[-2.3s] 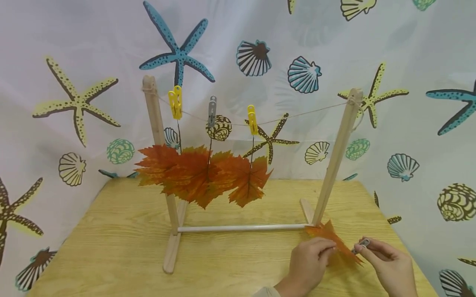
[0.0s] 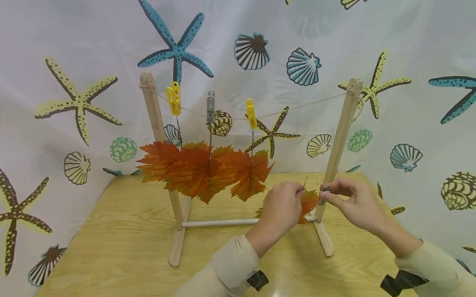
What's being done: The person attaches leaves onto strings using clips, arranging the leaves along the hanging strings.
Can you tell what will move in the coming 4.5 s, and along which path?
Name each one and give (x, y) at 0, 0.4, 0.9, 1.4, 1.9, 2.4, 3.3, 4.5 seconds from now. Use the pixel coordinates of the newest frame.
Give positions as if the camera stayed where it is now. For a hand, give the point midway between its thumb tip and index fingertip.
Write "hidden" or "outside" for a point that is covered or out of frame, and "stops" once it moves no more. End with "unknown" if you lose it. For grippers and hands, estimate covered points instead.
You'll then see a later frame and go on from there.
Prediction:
orange maple leaf: (306, 205) (305, 196) (305, 183) (302, 175) (301, 165) (303, 160) (299, 163) (293, 162)
gray clothespin: (323, 195) (320, 184) (315, 163) (308, 142) (302, 124) (301, 105) (294, 104) (291, 110)
left hand: (286, 187) (285, 180) (282, 165) (279, 155) (278, 147) (278, 135) (274, 132) (270, 138)
right hand: (300, 190) (298, 181) (294, 159) (289, 142) (284, 125) (282, 108) (273, 104) (272, 107)

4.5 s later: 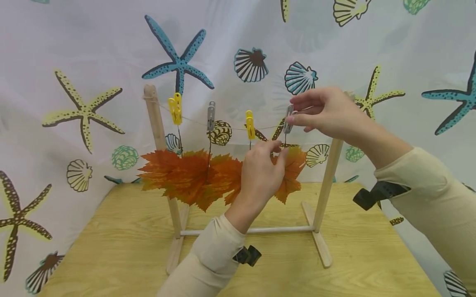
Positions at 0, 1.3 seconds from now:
left hand: (269, 146) (234, 153)
right hand: (270, 116) (298, 143)

